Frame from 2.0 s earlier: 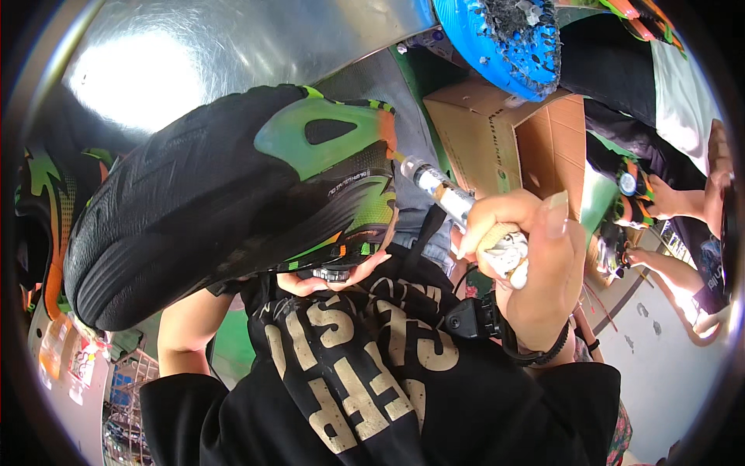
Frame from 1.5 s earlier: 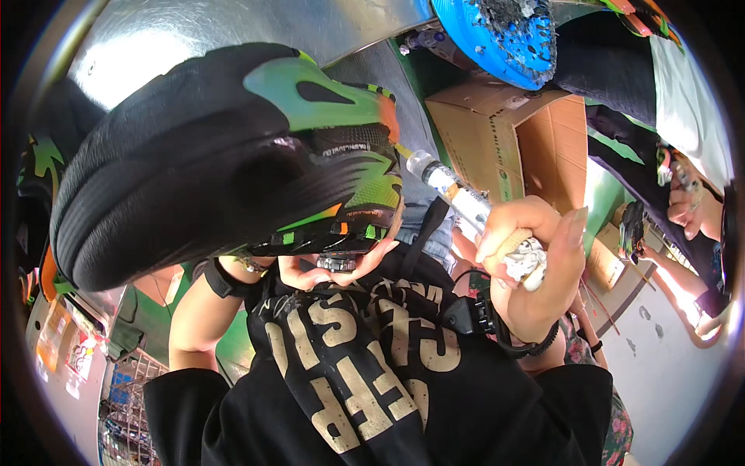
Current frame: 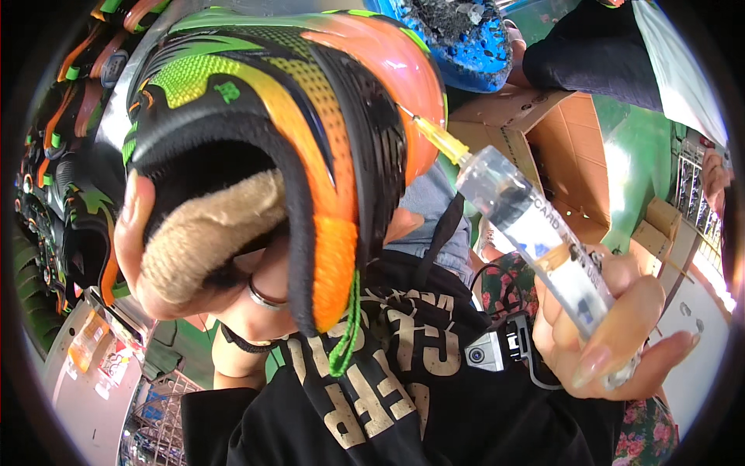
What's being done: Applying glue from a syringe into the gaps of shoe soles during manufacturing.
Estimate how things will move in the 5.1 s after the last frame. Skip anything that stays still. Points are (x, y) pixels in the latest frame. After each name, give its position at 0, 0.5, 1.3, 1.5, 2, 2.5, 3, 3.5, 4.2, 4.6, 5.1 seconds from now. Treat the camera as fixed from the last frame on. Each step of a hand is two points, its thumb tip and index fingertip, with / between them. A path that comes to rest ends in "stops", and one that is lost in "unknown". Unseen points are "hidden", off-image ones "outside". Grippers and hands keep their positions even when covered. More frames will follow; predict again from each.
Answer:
black, green and orange sneaker: (279, 151) (251, 16) outside outside (107, 94) (161, 191) outside outside stops
black, green and orange sneaker with tag: (91, 239) (91, 239) (91, 239) (91, 239) (91, 239) (91, 239) (91, 239) (91, 239) (78, 233) (97, 224) (103, 217)
glue syringe with yellow needle: (533, 239) (482, 207) (390, 188) (482, 231) (585, 151) (577, 125) (534, 68) (522, 82) (524, 99) (515, 89) (522, 89)
left hand: (317, 231)/(214, 158) (265, 42)/(213, 122) unknown
right hand: (660, 351)/(593, 332) (592, 453)/(479, 375) (400, 381)/(378, 278) (481, 443)/(440, 337) (600, 341)/(548, 209) (599, 294)/(555, 148) (573, 110)/(530, 86) (582, 115)/(522, 106) (587, 128)/(530, 115) (586, 124)/(528, 111) (595, 126)/(533, 115)

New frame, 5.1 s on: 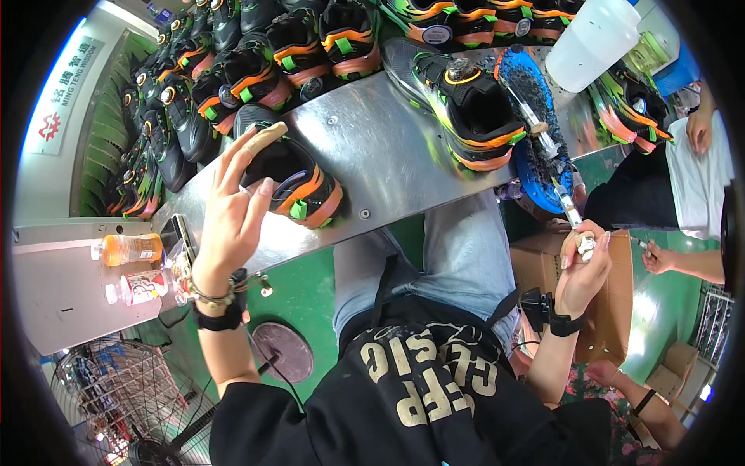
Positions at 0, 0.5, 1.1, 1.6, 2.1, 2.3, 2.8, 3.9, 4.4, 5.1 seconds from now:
black, green and orange sneaker with tag: (289, 169) (303, 170) (372, 217) (379, 229) (364, 225) (353, 208) (361, 207) (375, 197) (388, 181) (350, 164)
glue syringe with yellow needle: (572, 212) (575, 209) (577, 210) (574, 215) (597, 253) (573, 261) (490, 211) (496, 217) (496, 211) (452, 169)
left hand: (268, 192)/(271, 184) (304, 212)/(334, 145) (407, 242)/(381, 200) (375, 254)/(381, 207) (373, 258)/(397, 252) (369, 248)/(397, 232) (394, 249)/(402, 228) (402, 237)/(418, 224) (408, 215)/(412, 208) (366, 188)/(346, 140)
right hand: (609, 234)/(575, 228) (606, 226)/(575, 220) (618, 221)/(579, 218) (618, 233)/(579, 228) (649, 297)/(601, 291) (653, 303)/(590, 297) (602, 209)/(515, 241) (587, 184)/(529, 248) (585, 174)/(533, 235) (545, 165)/(485, 216)

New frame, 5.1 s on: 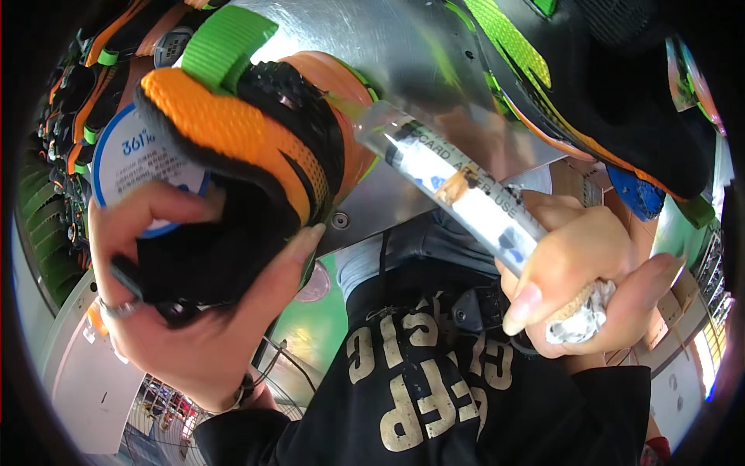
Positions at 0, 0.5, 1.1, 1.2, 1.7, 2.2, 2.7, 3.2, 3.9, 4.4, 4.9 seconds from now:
black, green and orange sneaker with tag: (250, 175) (235, 177) (226, 188) (229, 188) (230, 190) (221, 188) (226, 181) (228, 182) (269, 228) (271, 268) (257, 232)
glue syringe with yellow needle: (463, 196) (433, 234) (390, 279) (393, 278) (381, 299) (365, 282) (355, 264) (413, 204) (396, 326) (381, 380) (512, 441)
left hand: (284, 243)/(193, 200) (245, 201)/(161, 163) (227, 187)/(156, 149) (226, 182)/(156, 144) (219, 184)/(156, 140) (192, 173)/(148, 127) (160, 150)/(134, 107) (155, 149)/(132, 109) (213, 134)/(174, 144) (173, 166)/(138, 127) (171, 163)/(158, 154)
right hand: (672, 342)/(517, 359) (630, 371)/(457, 341) (508, 442)/(411, 353) (506, 438)/(413, 351) (469, 422)/(393, 367) (455, 395)/(385, 354) (447, 386)/(380, 337) (532, 349)/(431, 316) (503, 392)/(426, 355) (403, 422)/(397, 415) outside/(463, 446)

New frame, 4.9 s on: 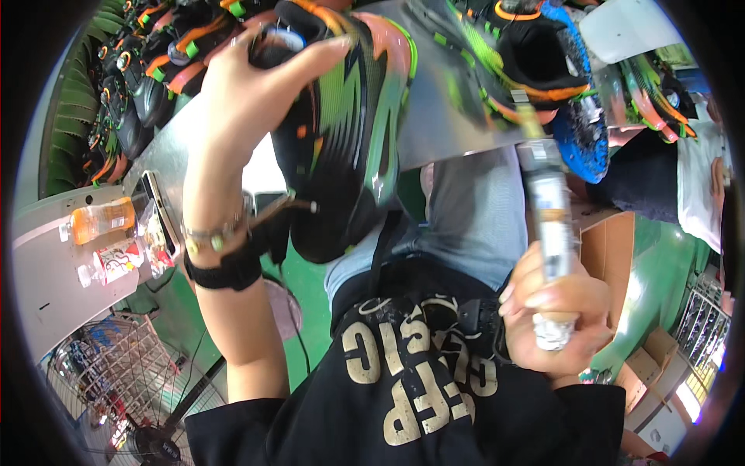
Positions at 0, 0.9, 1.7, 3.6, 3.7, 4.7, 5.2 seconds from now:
black, green and orange sneaker with tag: (340, 128) (462, 183) (476, 172) (370, 202) (368, 202) (307, 150) (318, 141)
glue syringe with yellow needle: (549, 221) (656, 216) (707, 305) hidden hidden (468, 145) (464, 140)
left hand: (335, 50)/(302, 56) (446, 207)/(364, 137) (460, 235)/(371, 145) (312, 193)/(261, 171) (310, 185)/(260, 168) (247, 69)/(249, 80) (253, 73)/(247, 95)
right hand: (569, 344)/(508, 293) (488, 336)/(598, 234) (588, 445)/(697, 345) (440, 198)/(433, 169) (443, 203)/(437, 174) (443, 190)/(446, 169) (443, 181)/(445, 164)

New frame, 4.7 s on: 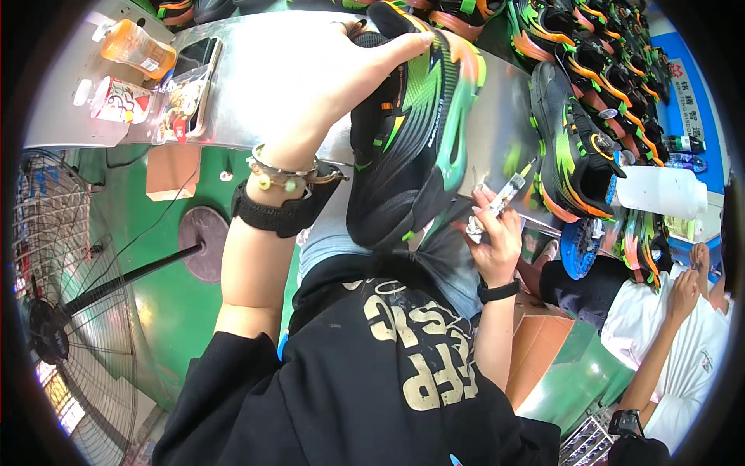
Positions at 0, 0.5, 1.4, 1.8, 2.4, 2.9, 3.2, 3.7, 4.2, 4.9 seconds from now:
black, green and orange sneaker: (573, 146) (573, 146) (573, 146) (573, 146) (573, 146) (573, 146) (573, 146) (573, 146) (534, 136) (535, 156)
black, green and orange sneaker with tag: (410, 128) (414, 128) (425, 124) (446, 123) (462, 176) (397, 126) (413, 120) (421, 120) (408, 131) (419, 121)
glue syringe with yellow needle: (501, 202) (501, 198) (502, 205) (507, 196) (522, 233) (532, 267) (606, 249) hidden hidden hidden
left hand: (425, 38)/(405, 43) (413, 41)/(382, 49) (436, 55)/(392, 39) (486, 57)/(426, 41) (460, 247)/(454, 268) (387, 202)/(401, 181) (424, 206)/(433, 182) (438, 208)/(435, 189) (428, 221)/(424, 209) (433, 203)/(439, 192)
right hand: (459, 223)/(477, 209) (463, 216)/(478, 205) (487, 223)/(489, 209) (493, 217)/(492, 202) (492, 218)/(490, 193) (513, 259)/(523, 254) (597, 269)/(602, 240) (625, 245)/(627, 224) (526, 224)/(528, 223) (539, 235)/(557, 237)

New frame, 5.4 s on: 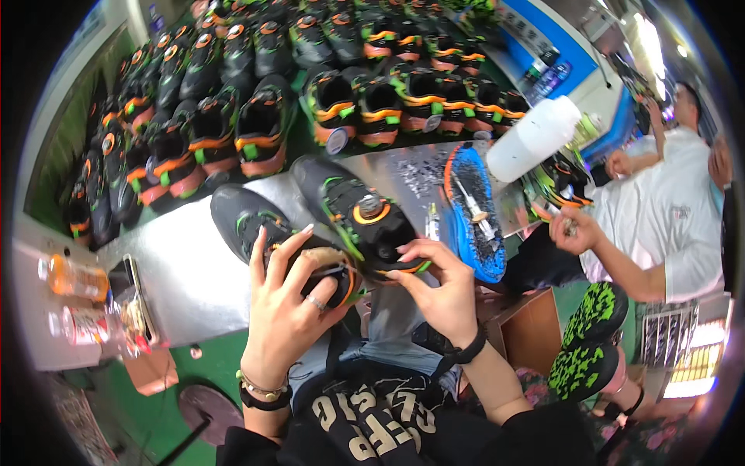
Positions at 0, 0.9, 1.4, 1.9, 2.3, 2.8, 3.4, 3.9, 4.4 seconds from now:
black, green and orange sneaker: (361, 216) (344, 204) (305, 186) (611, 13) (602, 74) (552, 86) (552, 106) hidden hidden
black, green and orange sneaker with tag: (279, 242) (295, 248) (232, 192) outside (577, 56) (526, 94) (534, 93) hidden hidden
left hand: (343, 303)/(331, 288) (333, 315)/(359, 321) (356, 341)/(366, 344) (364, 274)/(367, 241) (334, 274)/(332, 250) (322, 283)/(330, 262) (328, 278)/(337, 256) (329, 272)/(329, 254) (326, 266)/(338, 249)
right hand: (398, 272)/(411, 259) (342, 273)/(374, 261) (306, 201)/(326, 189) (619, 15)/(622, 7) (604, 72)/(610, 74) (547, 103)/(554, 102) (571, 86)/(572, 78) (384, 296)/(375, 283) (306, 364)/(293, 347)

